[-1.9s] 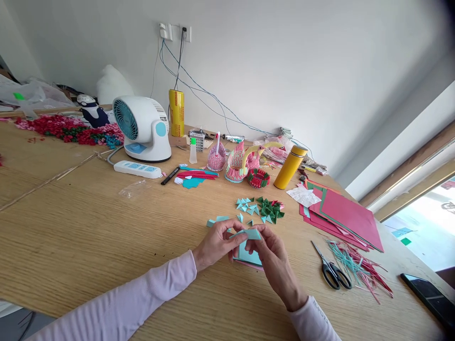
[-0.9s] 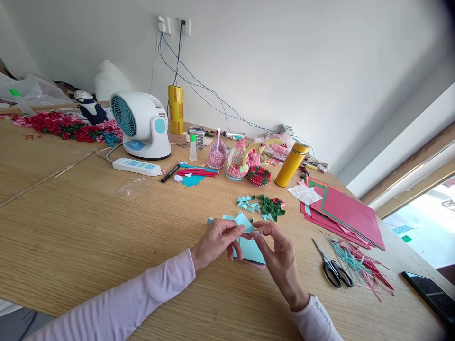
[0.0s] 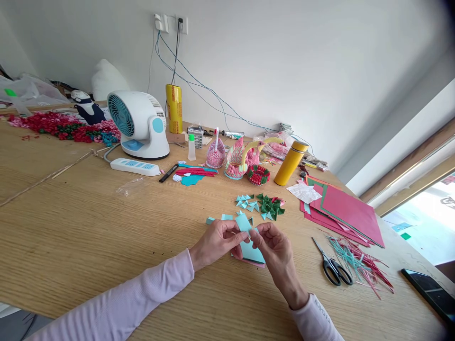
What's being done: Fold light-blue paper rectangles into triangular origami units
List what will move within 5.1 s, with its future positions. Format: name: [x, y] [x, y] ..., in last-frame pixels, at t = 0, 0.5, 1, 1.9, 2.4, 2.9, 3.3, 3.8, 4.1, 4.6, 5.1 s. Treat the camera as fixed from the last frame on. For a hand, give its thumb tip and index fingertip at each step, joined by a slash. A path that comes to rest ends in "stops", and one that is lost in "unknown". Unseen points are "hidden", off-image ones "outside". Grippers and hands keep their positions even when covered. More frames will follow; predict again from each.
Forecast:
light-blue origami paper piece: [244, 224] [245, 223] [245, 221] [246, 236] [247, 238] [248, 239] [249, 239] [247, 227] [250, 227] [249, 226] [247, 225]
left hand: [252, 236]/[248, 243] [251, 235]/[249, 234] [248, 228]/[247, 234] [249, 231]/[248, 240] [251, 234]/[249, 241] [250, 233]/[247, 237] [249, 233]/[250, 232] [248, 227]/[243, 226] [249, 232]/[248, 235] [248, 230]/[244, 237] [244, 223]/[245, 232]
right hand: [251, 232]/[252, 236] [251, 232]/[250, 242] [249, 231]/[251, 236] [255, 237]/[252, 240] [250, 233]/[249, 239] [253, 233]/[251, 237] [254, 232]/[253, 238] [248, 231]/[249, 233] [251, 231]/[250, 229] [262, 223]/[258, 234] [251, 230]/[252, 233]

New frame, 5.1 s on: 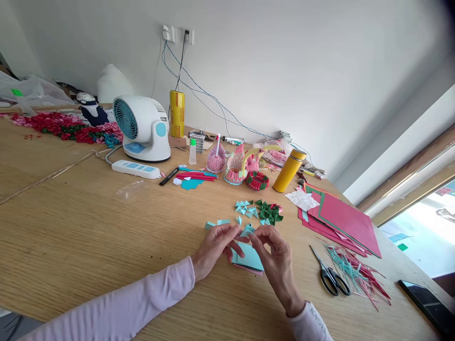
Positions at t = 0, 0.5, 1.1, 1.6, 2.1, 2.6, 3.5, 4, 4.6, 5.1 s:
light-blue origami paper piece: [247, 231] [245, 230] [251, 236] [249, 236] [248, 250] [247, 249] [243, 243] [243, 240] [246, 237] [250, 236]
left hand: [244, 228]/[244, 237] [244, 232]/[241, 230] [249, 239]/[244, 238] [250, 238]/[250, 244] [252, 245]/[255, 251] [250, 244]/[253, 250] [250, 238]/[248, 244] [247, 232]/[247, 242] [249, 237]/[246, 241] [248, 233]/[243, 238]
right hand: [251, 236]/[252, 239] [253, 237]/[254, 246] [253, 237]/[254, 242] [251, 238]/[249, 232] [251, 239]/[249, 246] [249, 239]/[249, 247] [250, 245]/[242, 244] [251, 244]/[244, 241] [246, 239]/[246, 243] [248, 238]/[249, 232]

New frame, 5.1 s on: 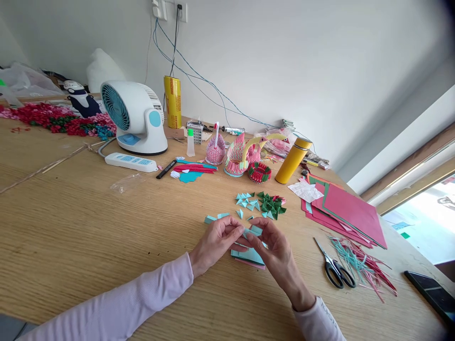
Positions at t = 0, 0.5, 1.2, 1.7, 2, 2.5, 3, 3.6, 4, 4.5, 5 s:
light-blue origami paper piece: [251, 231] [249, 230] [248, 233] [246, 240] [246, 241] [246, 240] [246, 239] [247, 235] [247, 234] [248, 224] [249, 230]
left hand: [249, 228]/[244, 233] [248, 230]/[246, 234] [250, 235]/[248, 235] [251, 236]/[245, 237] [251, 238]/[247, 240] [250, 235]/[247, 239] [250, 235]/[247, 242] [250, 234]/[243, 230] [251, 235]/[245, 235] [256, 227]/[249, 227] [254, 232]/[249, 241]
right hand: [250, 233]/[250, 227] [252, 233]/[251, 225] [251, 234]/[249, 233] [253, 233]/[251, 235] [251, 235]/[249, 238] [252, 233]/[250, 229] [256, 230]/[252, 225] [255, 239]/[249, 241] [254, 239]/[246, 233] [249, 233]/[247, 243] [255, 242]/[249, 241]

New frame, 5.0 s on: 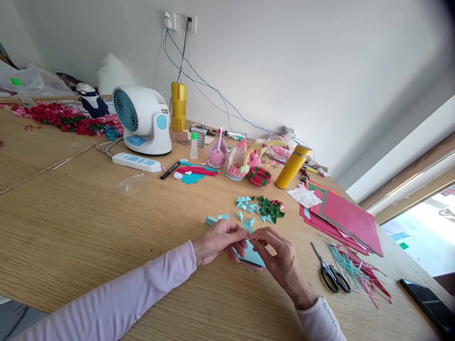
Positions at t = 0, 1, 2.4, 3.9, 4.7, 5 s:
left hand: [253, 232]/[248, 241] [256, 242]/[247, 248] [254, 244]/[252, 234] [254, 231]/[252, 235] [255, 235]/[250, 236] [255, 237]/[246, 225]
right hand: [254, 242]/[248, 241] [253, 239]/[251, 239] [256, 239]/[253, 229] [255, 235]/[253, 237] [258, 232]/[257, 227] [255, 232]/[252, 232]

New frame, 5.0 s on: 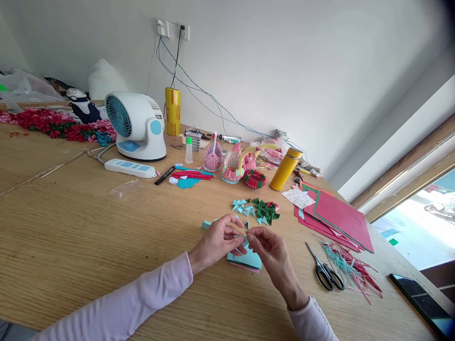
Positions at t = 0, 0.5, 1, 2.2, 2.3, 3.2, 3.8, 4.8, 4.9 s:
left hand: [251, 239]/[242, 228] [251, 239]/[245, 236] [249, 236]/[244, 235] [247, 233]/[243, 235] [247, 233]/[243, 235] [250, 238]/[244, 238] [252, 245]/[247, 239] stops
right hand: [250, 234]/[248, 234] [251, 234]/[249, 234] [250, 235]/[248, 240] [245, 238]/[242, 243] [246, 238]/[242, 243] [244, 238]/[241, 244] [246, 238]/[244, 244] stops

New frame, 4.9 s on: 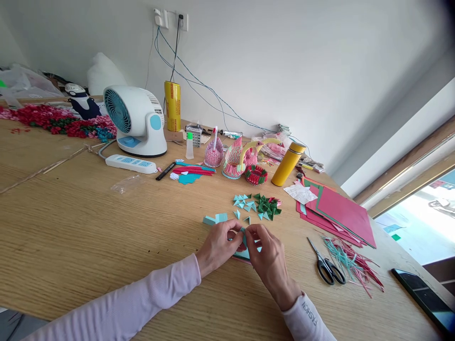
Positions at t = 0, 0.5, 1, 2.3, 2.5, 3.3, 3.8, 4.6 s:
left hand: [246, 234]/[247, 236] [245, 229]/[249, 231] [246, 234]/[254, 235] [244, 233]/[247, 232] [248, 231]/[248, 232] [253, 230]/[250, 232] [256, 228]/[249, 228] [255, 225]/[252, 237]
right hand: [249, 233]/[245, 236] [248, 232]/[243, 232] [249, 233]/[245, 233] [250, 233]/[249, 225] [251, 232]/[249, 230] [256, 234]/[252, 234] [254, 228]/[251, 228] [257, 229]/[250, 224]

